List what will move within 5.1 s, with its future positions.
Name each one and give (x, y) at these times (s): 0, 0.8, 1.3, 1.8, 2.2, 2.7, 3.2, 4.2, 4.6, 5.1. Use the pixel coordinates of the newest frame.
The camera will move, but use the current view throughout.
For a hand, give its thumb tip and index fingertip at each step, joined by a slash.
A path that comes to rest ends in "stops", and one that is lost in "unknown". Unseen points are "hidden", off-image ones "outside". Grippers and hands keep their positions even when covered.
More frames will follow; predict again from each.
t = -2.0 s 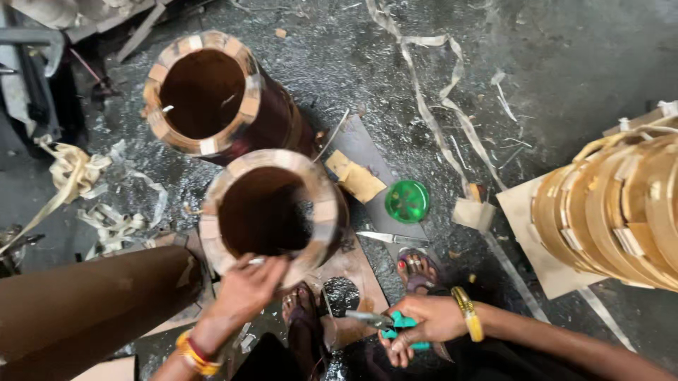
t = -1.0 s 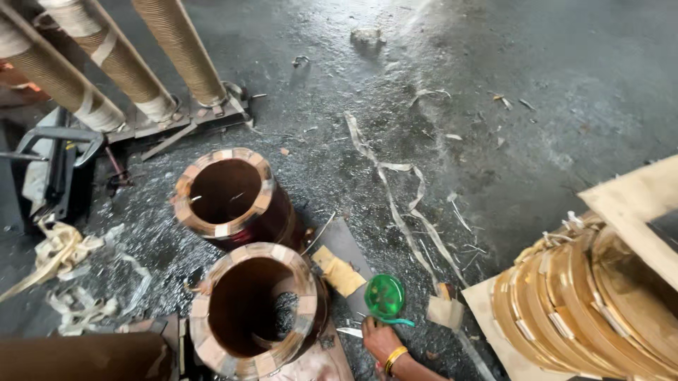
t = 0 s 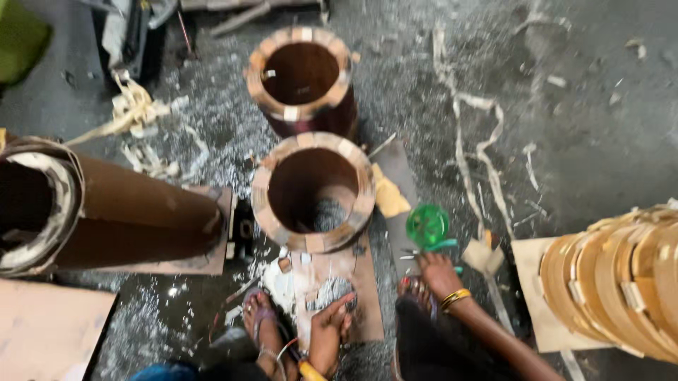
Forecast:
small metal knife: (411, 266) (366, 276) (361, 335) (368, 290) (374, 257) (363, 332) hidden hidden hidden hidden
thin copper wire: hidden (332, 285) hidden hidden hidden hidden hidden (356, 321) (356, 315) (356, 308)
left hand: (344, 313)/(351, 301) (354, 342)/(363, 341) (351, 349)/(361, 353) (353, 360)/(362, 363) (355, 366)/(364, 371) (355, 369)/(365, 370) (359, 378)/(367, 371) (359, 372)/(360, 378) (350, 374)/(351, 375) (356, 372)/(357, 379)
right hand: (418, 273)/(416, 253) (389, 292)/(382, 288) (385, 313)/(375, 308) (395, 297)/(390, 293) (394, 301)/(388, 293) (389, 322)/(379, 319) (372, 321)/(373, 318) (391, 298)/(380, 287) (397, 318)/(393, 313) (393, 304)/(378, 296)

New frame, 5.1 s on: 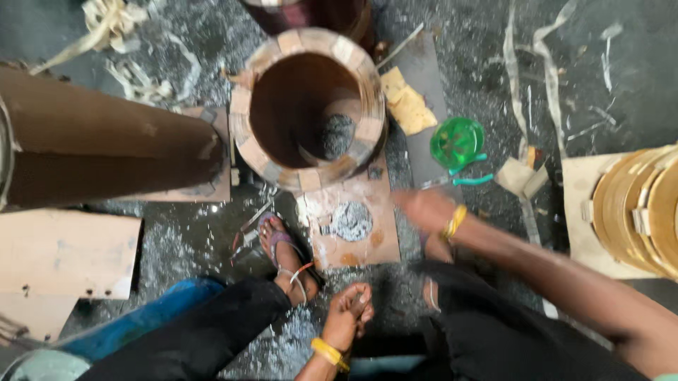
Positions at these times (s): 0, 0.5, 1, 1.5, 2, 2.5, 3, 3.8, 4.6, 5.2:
small metal knife: hidden hidden hidden (380, 213) (382, 177) (363, 257) hidden hidden hidden (374, 223)
thin copper wire: (368, 232) (369, 225) (366, 233) (364, 240) (362, 248) (365, 234) (368, 215) hidden hidden (359, 250)
left hand: (367, 293)/(368, 299) (367, 296)/(370, 298) (367, 296)/(371, 297) (293, 270)/(291, 243) (346, 313)/(351, 285) (347, 306)/(361, 289) (350, 305)/(362, 290) (364, 302)/(369, 299) (362, 302)/(368, 303) (338, 294)/(350, 287)
right hand: (409, 227)/(393, 219) (400, 240)/(391, 238) (397, 231)/(385, 226) (398, 218)/(398, 214) (407, 223)/(396, 200) (392, 233)/(381, 229) (397, 231)/(382, 224) (392, 233)/(389, 228) (397, 229)/(380, 218) (401, 226)/(389, 223)

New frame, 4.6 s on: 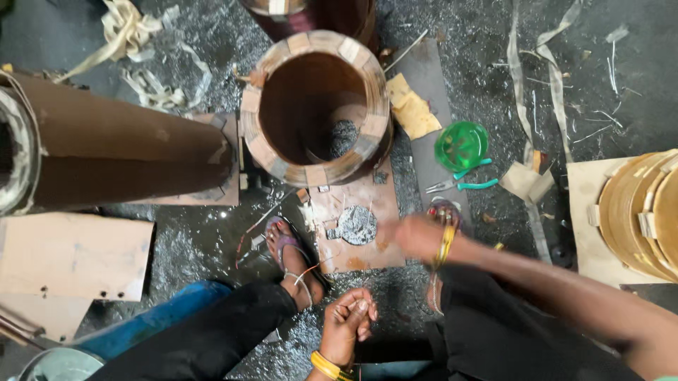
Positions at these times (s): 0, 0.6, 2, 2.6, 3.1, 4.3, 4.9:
small metal knife: hidden (379, 226) hidden (384, 190) hidden hidden hidden
thin copper wire: hidden (364, 254) hidden hidden (374, 233) hidden hidden
left hand: (368, 304)/(374, 305) (344, 297)/(355, 290) (372, 310)/(362, 303) (372, 303)/(379, 301) (363, 306)/(372, 300) (363, 301)/(366, 302) (374, 315)/(367, 302)
right hand: (403, 232)/(386, 222) (407, 229)/(395, 227) (399, 241)/(387, 238) (407, 212)/(400, 206) (403, 258)/(405, 253) (403, 218)/(391, 211) (390, 233)/(389, 228)

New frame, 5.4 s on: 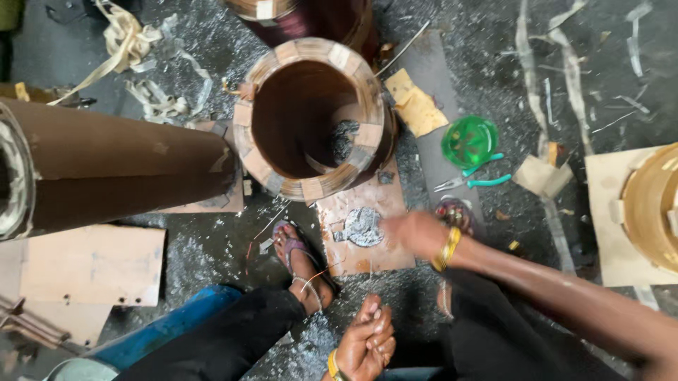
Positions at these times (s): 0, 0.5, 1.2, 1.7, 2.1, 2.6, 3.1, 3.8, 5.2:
small metal knife: hidden hidden hidden hidden hidden (389, 264) (412, 231) (439, 192) (444, 186)
thin copper wire: (372, 265) (380, 242) (377, 242) (375, 243) (378, 248) (385, 221) (356, 218) stops
left hand: (383, 324)/(372, 312) (393, 313)/(389, 306) (374, 304)/(381, 303) (356, 300)/(367, 293) (379, 304)/(382, 306) (385, 300)/(390, 298) (275, 74)/(281, 59) (240, 41)/(233, 32) (248, 64)/(245, 72)
right hand: (399, 227)/(391, 228) (415, 248)/(395, 247) (413, 263)/(401, 266) (398, 242)/(392, 238) (407, 250)/(397, 249) (422, 246)/(412, 243) (469, 199)/(472, 188) (477, 197)/(482, 189) (481, 192)/(488, 179)

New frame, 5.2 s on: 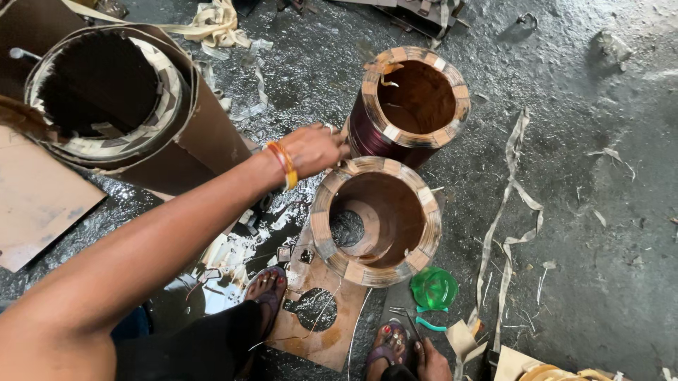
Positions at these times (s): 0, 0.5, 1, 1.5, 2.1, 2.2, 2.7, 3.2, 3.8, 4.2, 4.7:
teal-handled pliers: (418, 316) (418, 316) (418, 316) (404, 293) (375, 242) (348, 217) (349, 194) (350, 194) (290, 312) (323, 312) (397, 330)
small metal knife: (413, 329) (419, 329) (416, 312) (408, 311) stops
left hand: (340, 154)/(330, 155) (315, 174)/(314, 171) (322, 183)/(305, 183) (325, 173)/(317, 166) (340, 160)/(328, 145) (339, 160)/(325, 148) (333, 169)/(324, 161) (339, 169)/(329, 160) (347, 162)/(342, 164) (336, 168)/(334, 170) (341, 169)/(341, 168)
right hand: (416, 338)/(423, 330) (418, 352)/(422, 350) (415, 338)/(415, 328) (426, 334)/(427, 312) (384, 254)/(365, 244) (350, 229)/(331, 223) (355, 192)/(337, 200) (345, 192)/(330, 202) (283, 329)/(271, 325) (316, 330)/(308, 331) (390, 340)/(390, 345)

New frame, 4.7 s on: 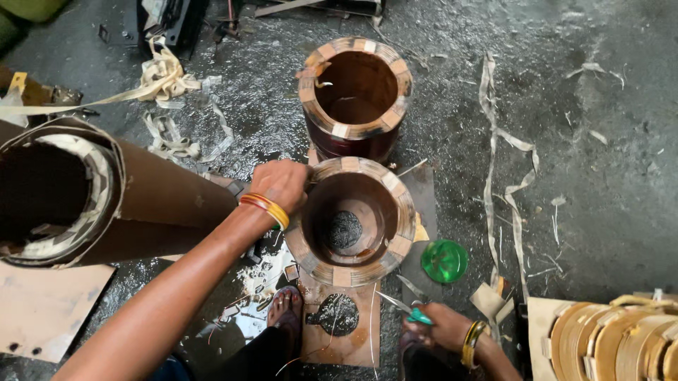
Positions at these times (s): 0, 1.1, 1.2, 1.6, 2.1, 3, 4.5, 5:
teal-handled pliers: (413, 313) (444, 300) (442, 299) (446, 301) (432, 281) hidden (449, 300) (447, 295)
left hand: (306, 180)/(307, 178) (373, 295)/(364, 265) (373, 294)/(364, 265) (404, 262)/(384, 237) (355, 281)/(377, 251) (385, 257)/(378, 256) (380, 255)/(379, 252) (387, 249)/(381, 248)
right hand: (410, 324)/(413, 329) (443, 309)/(455, 297) (441, 308)/(454, 295) (443, 313)/(450, 298) (426, 236)/(423, 216) (401, 249)/(412, 217) (446, 315)/(441, 302) (438, 313)/(436, 297)

